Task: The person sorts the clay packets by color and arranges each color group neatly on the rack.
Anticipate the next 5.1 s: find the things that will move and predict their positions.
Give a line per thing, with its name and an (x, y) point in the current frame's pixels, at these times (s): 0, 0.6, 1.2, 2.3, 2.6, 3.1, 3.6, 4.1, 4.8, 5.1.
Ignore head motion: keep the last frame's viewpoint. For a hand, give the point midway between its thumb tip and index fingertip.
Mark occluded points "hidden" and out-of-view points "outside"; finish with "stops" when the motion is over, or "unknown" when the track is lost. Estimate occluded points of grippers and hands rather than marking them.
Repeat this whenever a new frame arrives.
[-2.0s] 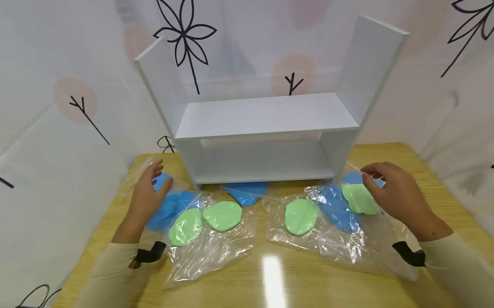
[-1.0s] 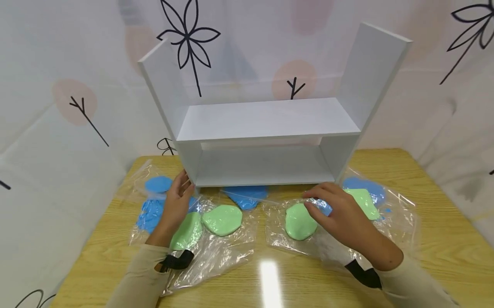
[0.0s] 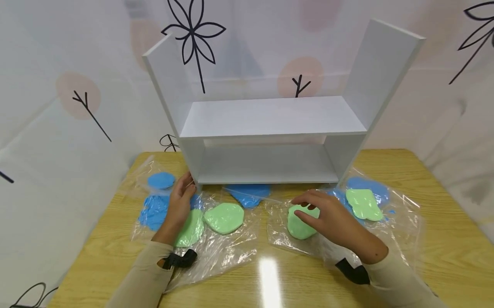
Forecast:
bagged round green clay: (302, 222) (302, 222) (300, 221) (295, 224) (295, 224) (293, 230) (289, 235) (282, 224) (283, 221) (283, 217)
right hand: (300, 210) (295, 223) (301, 230) (298, 235) (297, 236) (294, 237) (293, 243) (290, 235) (296, 227) (297, 223)

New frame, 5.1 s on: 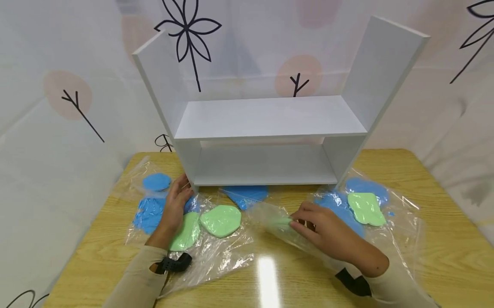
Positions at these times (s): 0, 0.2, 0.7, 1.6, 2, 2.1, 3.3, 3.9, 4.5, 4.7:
bagged round green clay: (281, 222) (282, 218) (281, 204) (297, 182) (304, 175) (305, 174) (300, 163) stops
right hand: (295, 227) (298, 222) (304, 210) (322, 196) (326, 186) (328, 186) (320, 179) (327, 187) (352, 196) (360, 200)

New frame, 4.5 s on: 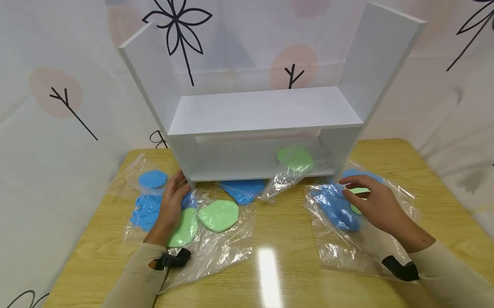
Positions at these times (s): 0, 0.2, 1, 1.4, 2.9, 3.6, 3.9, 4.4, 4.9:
bagged squarish green clay: (359, 199) (359, 199) (361, 199) (360, 197) (364, 192) (351, 199) (332, 203) (304, 194) (277, 180)
right hand: (348, 189) (356, 192) (365, 197) (366, 197) (379, 197) (370, 209) (351, 216) (320, 211) (292, 191)

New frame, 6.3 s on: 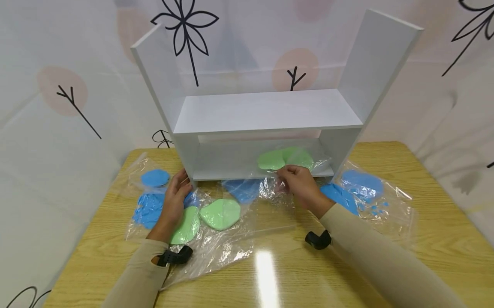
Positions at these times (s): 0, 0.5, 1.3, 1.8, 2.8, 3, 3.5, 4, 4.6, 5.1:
right hand: (284, 173) (283, 173) (285, 166) (289, 167) (295, 185) (295, 187) (323, 171) (363, 149) (353, 150) (352, 152)

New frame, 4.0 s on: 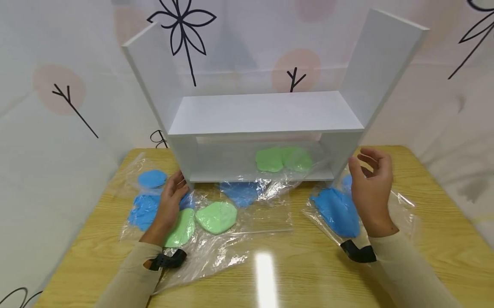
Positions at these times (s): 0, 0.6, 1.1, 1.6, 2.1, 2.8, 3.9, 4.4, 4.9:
bagged oval green clay: (181, 228) (181, 228) (181, 228) (181, 228) (181, 228) (179, 229) (167, 224) (149, 211) (165, 205)
left hand: (191, 177) (188, 175) (182, 172) (187, 203) (188, 218) (187, 223) (178, 219) (160, 204) (176, 200)
right hand: (364, 153) (354, 154) (353, 156) stops

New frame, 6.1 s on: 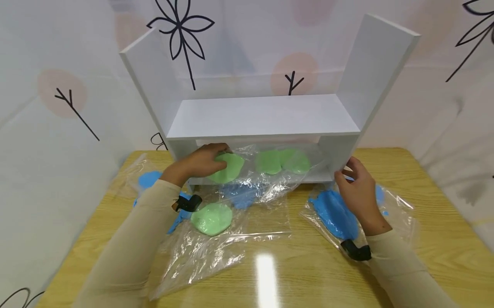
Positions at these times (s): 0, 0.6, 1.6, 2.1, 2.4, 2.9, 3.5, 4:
left hand: (236, 159) (237, 158) (238, 172) (240, 171) (236, 173) (224, 188) (211, 207) (212, 213)

